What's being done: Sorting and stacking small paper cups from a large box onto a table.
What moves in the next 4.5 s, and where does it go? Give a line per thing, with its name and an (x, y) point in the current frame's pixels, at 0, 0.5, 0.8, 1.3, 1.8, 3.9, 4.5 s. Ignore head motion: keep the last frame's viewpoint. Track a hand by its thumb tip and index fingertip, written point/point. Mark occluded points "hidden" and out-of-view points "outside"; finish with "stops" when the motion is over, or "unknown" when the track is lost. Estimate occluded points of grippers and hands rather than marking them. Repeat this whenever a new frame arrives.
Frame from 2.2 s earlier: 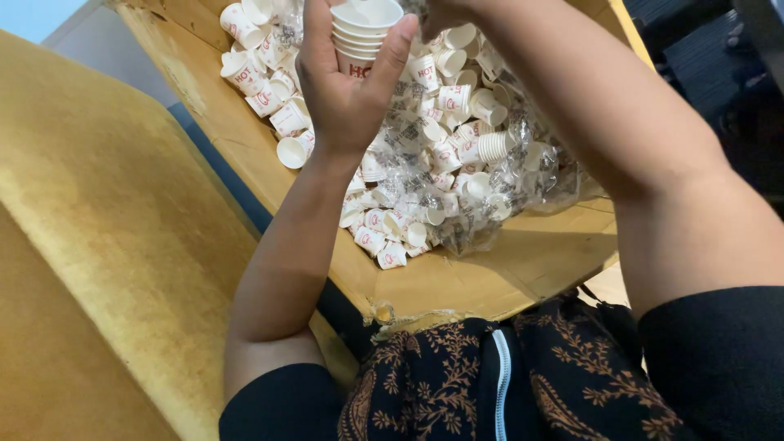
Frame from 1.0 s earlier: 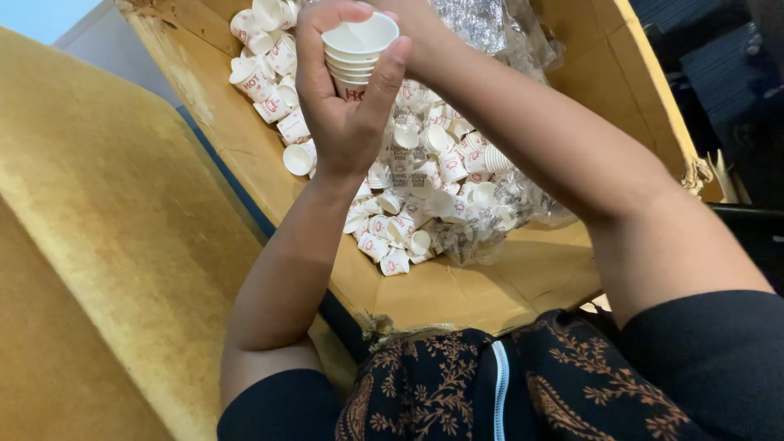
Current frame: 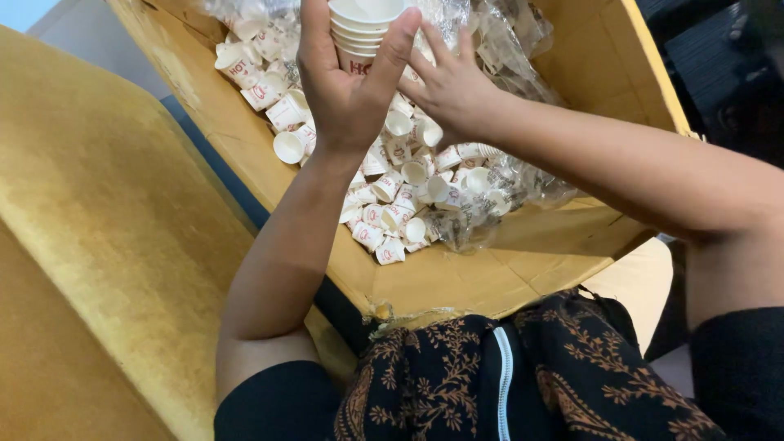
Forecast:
stack of white paper cups: (364, 31) (368, 28) (359, 26) (357, 29) (381, 34) (389, 39) (417, 50)
crumpled clear plastic wrapping: (502, 116) (498, 120) (428, 108) (294, 85) (292, 70) (273, 83) (332, 91)
left hand: (406, 25)/(368, 2) (413, 22)/(375, 1) (402, 18)/outside (400, 22)/outside (421, 33)/outside (433, 32)/(395, 6) (454, 57)/(422, 15)
right hand: (443, 159)/(389, 76) (496, 131)/(501, 122) unknown

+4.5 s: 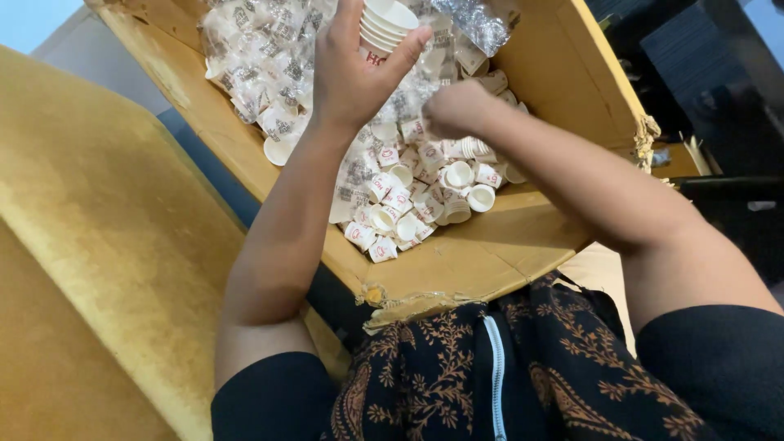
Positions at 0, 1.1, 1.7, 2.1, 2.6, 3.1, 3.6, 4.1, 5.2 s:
stack of white paper cups: (385, 31) (435, 69) (367, 23) (370, 24) (415, 32) (437, 57) (402, 22) (427, 34) (429, 43)
crumpled clear plastic wrapping: (306, 80) (314, 61) stops
left hand: (422, 35)/outside (467, 90)/(459, 33) (395, 46)/(369, 4) (406, 39)/outside (447, 53)/outside (465, 78)/(458, 15) (437, 39)/outside (455, 62)/outside (448, 73)/outside
right hand: (435, 122)/(440, 121) (460, 178)/(462, 173) (419, 63)/(417, 57) outside/(439, 4) (453, 166)/(449, 161) (456, 167)/(453, 148) outside/(472, 16) (449, 86)/(445, 85) (442, 85)/(446, 82)

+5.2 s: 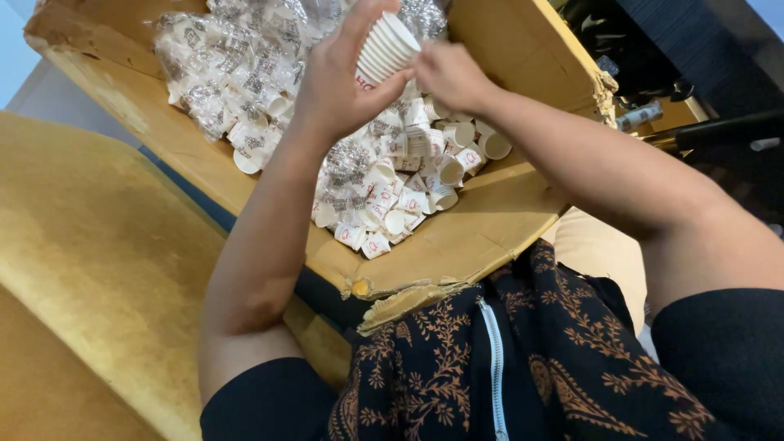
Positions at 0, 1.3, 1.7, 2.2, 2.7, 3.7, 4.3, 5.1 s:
stack of white paper cups: (385, 51) (407, 65) (388, 59) (422, 102) (445, 147) (441, 59) (427, 106) (413, 132)
crumpled clear plastic wrapping: (270, 80) (270, 80) (270, 80) (270, 80) (270, 80) (270, 80) (382, 81) (412, 159)
large cardboard box: (349, 135) (349, 135) (349, 135) (349, 135) (332, 117) (354, 122) (351, 96) (333, 82)
white paper cup: hidden hidden (423, 20) (447, 83) hidden hidden hidden hidden
left hand: (408, 78)/(394, 8) (428, 89)/(419, 20) (418, 86)/outside (432, 129)/(441, 59) (465, 156)/(443, 124) (462, 70)/(437, 39) (455, 149)/(456, 121) (403, 149)/(393, 118)
right hand: (411, 90)/(416, 86) (459, 170)/(443, 160) (432, 26)/outside (448, 104)/(443, 47) (484, 163)/(479, 147) (443, 163)/(439, 159) (440, 150)/(445, 128) (435, 195)/(430, 164)

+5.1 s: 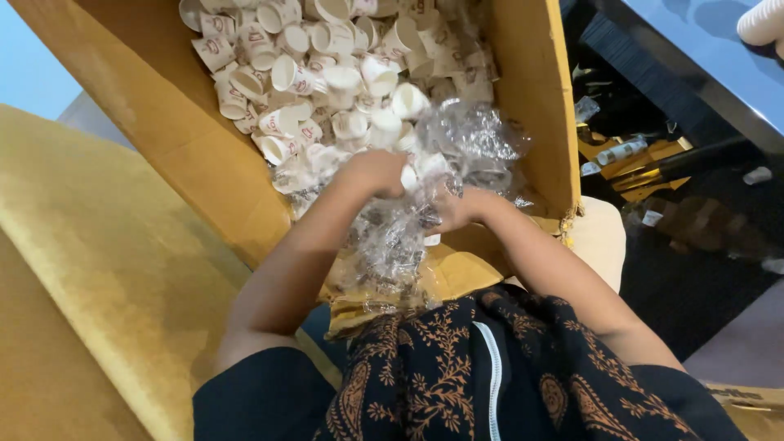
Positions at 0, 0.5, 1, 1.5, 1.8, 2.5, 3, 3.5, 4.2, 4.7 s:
stack of white paper cups: (414, 174) (420, 156) (408, 155) (397, 123) (285, 53) (365, 122) (338, 90) (357, 107) (359, 114) (327, 89)
crumpled clear plastic wrapping: (410, 202) (395, 212) (395, 212) (395, 212) (410, 202) (393, 208) stops
white paper cup: hidden hidden (428, 85) (402, 100) hidden hidden hidden hidden hidden hidden
white paper cup: hidden hidden hidden hidden hidden hidden (417, 32) (367, 84) hidden hidden
left hand: (403, 190)/(396, 159) (428, 172)/(431, 138) (420, 172)/(416, 129) (414, 143)/(409, 82) (319, 50)/(272, 9) (379, 129)/(364, 110) (364, 97)/(322, 55) (372, 119)/(350, 71) (380, 128)/(355, 56) (349, 94)/(306, 45)
right hand: (430, 234)/(427, 202) (440, 205)/(445, 201) (439, 81)/(431, 85) (409, 123)/(409, 116) (383, 225)/(370, 202) (385, 158)/(391, 144) (408, 53)/(417, 46) (387, 84)/(373, 87) (371, 72)/(380, 83) (363, 90)/(366, 74)

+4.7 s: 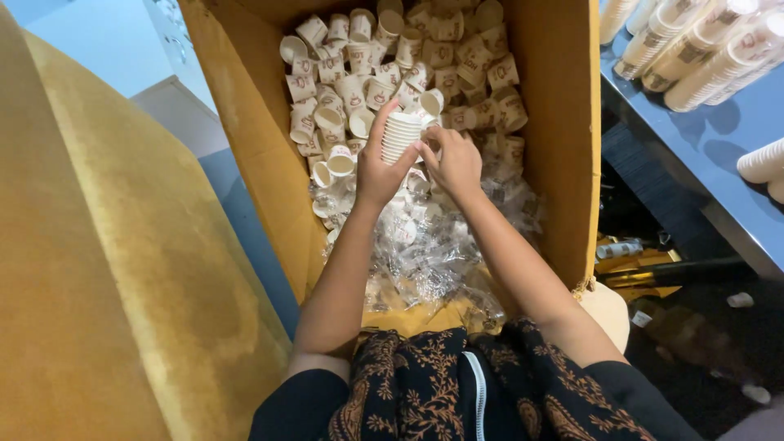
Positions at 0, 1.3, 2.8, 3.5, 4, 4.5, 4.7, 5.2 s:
stack of white paper cups: (401, 138) (418, 156) (440, 173) (437, 165) (419, 142) (429, 165) (428, 159) (416, 149)
left hand: (418, 146)/(394, 102) (431, 170)/(422, 121) (445, 192)/(446, 126) (443, 186)/(437, 121) (436, 158)/(420, 105) (437, 193)/(439, 132) (435, 178)/(428, 121) (427, 165)/(405, 108)
right hand: (421, 146)/(426, 133) (458, 133)/(449, 140) (466, 144)/(455, 139) (481, 127)/(473, 132) (455, 156)/(458, 149) (453, 138)/(452, 153) (465, 124)/(452, 143) (474, 127)/(476, 115)

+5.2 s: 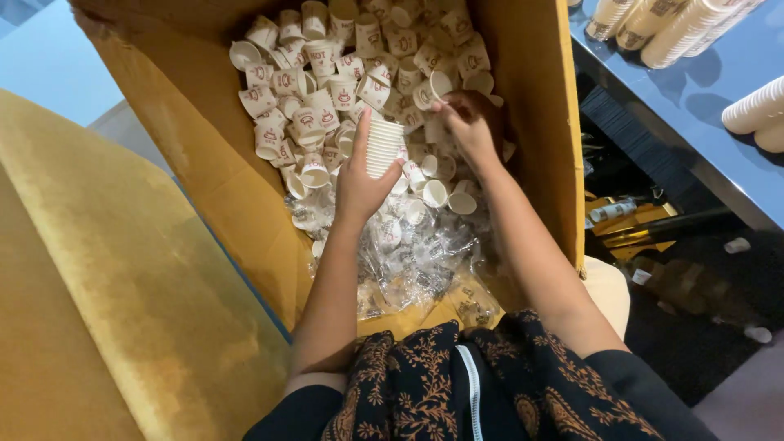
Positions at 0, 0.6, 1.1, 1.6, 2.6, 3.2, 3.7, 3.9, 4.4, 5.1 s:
stack of white paper cups: (383, 148) (392, 145) (395, 144) (405, 169) (410, 167) (422, 168) (416, 158) stops
white paper cup: (432, 91) (399, 113) hidden hidden hidden hidden hidden hidden hidden hidden
left hand: (399, 163)/(365, 108) (405, 167)/(376, 113) (408, 167)/(379, 109) (412, 194)/(402, 125) (416, 195)/(407, 130) (423, 195)/(418, 133) (423, 185)/(407, 123) (419, 185)/(406, 123) (422, 186)/(409, 124) (420, 183)/(403, 120)
right hand: (443, 113)/(443, 100) (454, 103)/(461, 90) (472, 102)/(477, 82) (413, 132)/(401, 118) (439, 172)/(414, 121) (454, 113)/(468, 82) (438, 123)/(420, 108) (470, 102)/(470, 92) (459, 106)/(474, 89) (460, 104)/(480, 99)

